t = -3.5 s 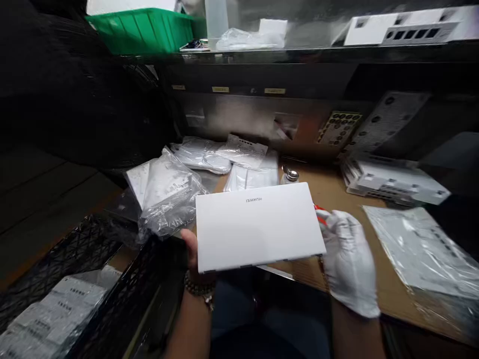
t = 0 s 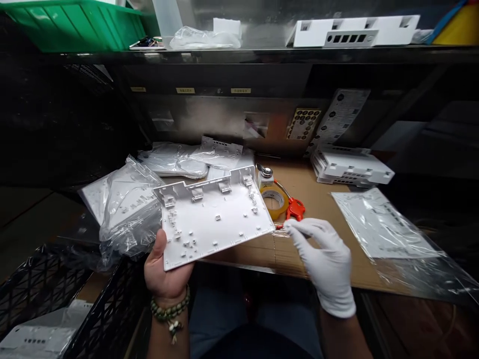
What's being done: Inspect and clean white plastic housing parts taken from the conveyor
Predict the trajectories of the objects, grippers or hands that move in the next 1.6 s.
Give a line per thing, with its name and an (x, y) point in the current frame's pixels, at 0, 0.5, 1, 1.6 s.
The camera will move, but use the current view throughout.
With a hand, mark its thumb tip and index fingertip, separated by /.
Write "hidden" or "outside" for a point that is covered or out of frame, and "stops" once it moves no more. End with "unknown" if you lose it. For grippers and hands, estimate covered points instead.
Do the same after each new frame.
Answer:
white plastic housing: (215, 216) (216, 230) (224, 240) (229, 243)
small white wipe: (287, 226) (288, 212) (275, 193) (213, 197)
left hand: (157, 228)/(170, 210) (165, 241)/(168, 216) (179, 262)/(172, 222) (225, 264)/(203, 215)
right hand: (291, 229)/(289, 224) (290, 214)/(287, 211) (281, 194)/(278, 189) (227, 206)/(219, 197)

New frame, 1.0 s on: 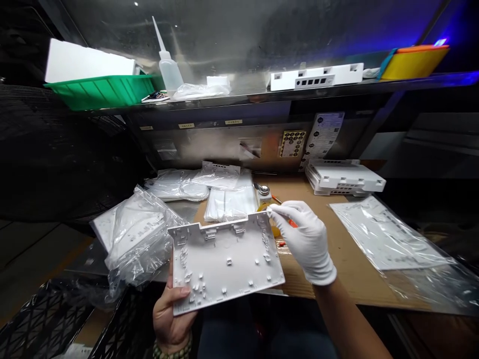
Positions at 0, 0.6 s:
small white wipe: (269, 210) (212, 220)
left hand: (184, 287)/(177, 247) (228, 285)/(206, 237)
right hand: (276, 211)/(272, 206) (225, 227)/(217, 220)

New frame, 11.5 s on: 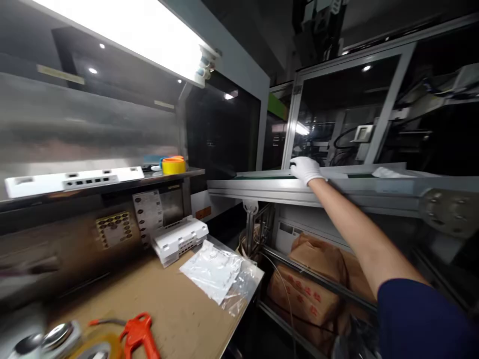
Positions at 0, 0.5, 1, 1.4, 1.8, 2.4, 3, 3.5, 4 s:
white plastic housing: hidden hidden (139, 298) hidden hidden outside outside outside hidden

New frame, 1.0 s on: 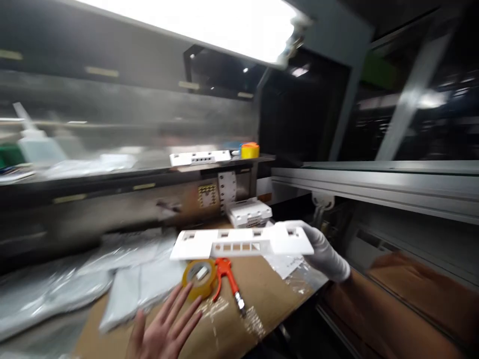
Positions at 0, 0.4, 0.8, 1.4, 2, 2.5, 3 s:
white plastic housing: (239, 242) outside outside outside outside (154, 335) (143, 351)
left hand: (148, 308)/(178, 287) outside outside outside outside outside/(94, 355) outside
right hand: (286, 244)/(280, 226) (204, 312)/(199, 297) (198, 322)/(196, 304) (204, 319)/(201, 302) (206, 315)/(202, 300) (221, 292)/(210, 289) (216, 307)/(209, 301)

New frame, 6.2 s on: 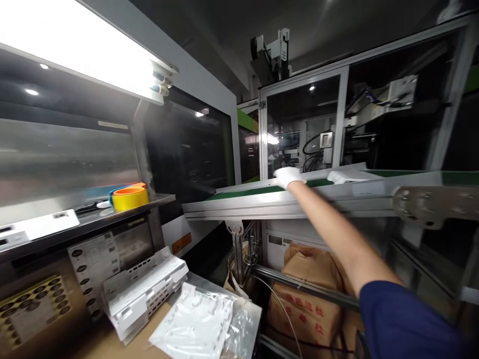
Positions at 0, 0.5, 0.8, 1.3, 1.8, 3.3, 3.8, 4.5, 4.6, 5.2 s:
white plastic housing: (352, 177) (332, 161) (230, 199) hidden hidden hidden hidden hidden hidden hidden
right hand: (269, 173)/(272, 171) (327, 154)/(329, 153) (273, 192)/(271, 186) unknown

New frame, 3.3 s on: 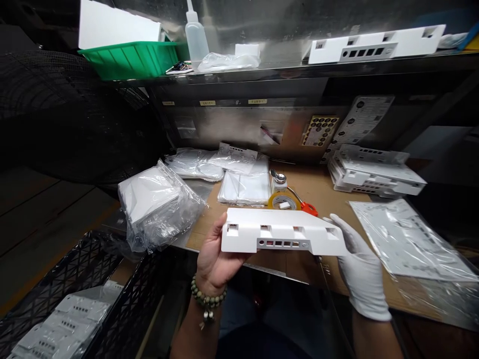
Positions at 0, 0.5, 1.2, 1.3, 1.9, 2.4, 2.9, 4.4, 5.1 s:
white plastic housing: (282, 232) (237, 217) (232, 215) (234, 210) (237, 200) (240, 207) (247, 205) (252, 206) (245, 205)
small white wipe: (284, 204) (298, 205) (278, 178) (278, 177) (215, 232) (227, 243) (237, 230) (269, 218) hidden
left hand: (228, 213)/(249, 210) (199, 227)/(204, 203) (201, 220)/(206, 202) (202, 215)/(209, 199) (218, 219)/(225, 194) (217, 219)/(223, 195) (218, 217)/(223, 195) (211, 216)/(222, 198) (198, 219)/(202, 198)
right hand: (331, 234)/(334, 218) (301, 206)/(297, 206) (281, 175)/(281, 178) (279, 176)/(281, 179) (224, 239)/(218, 235) (237, 245)/(231, 243) (243, 236)/(241, 224) (276, 221)/(279, 218) (337, 196)/(333, 193)

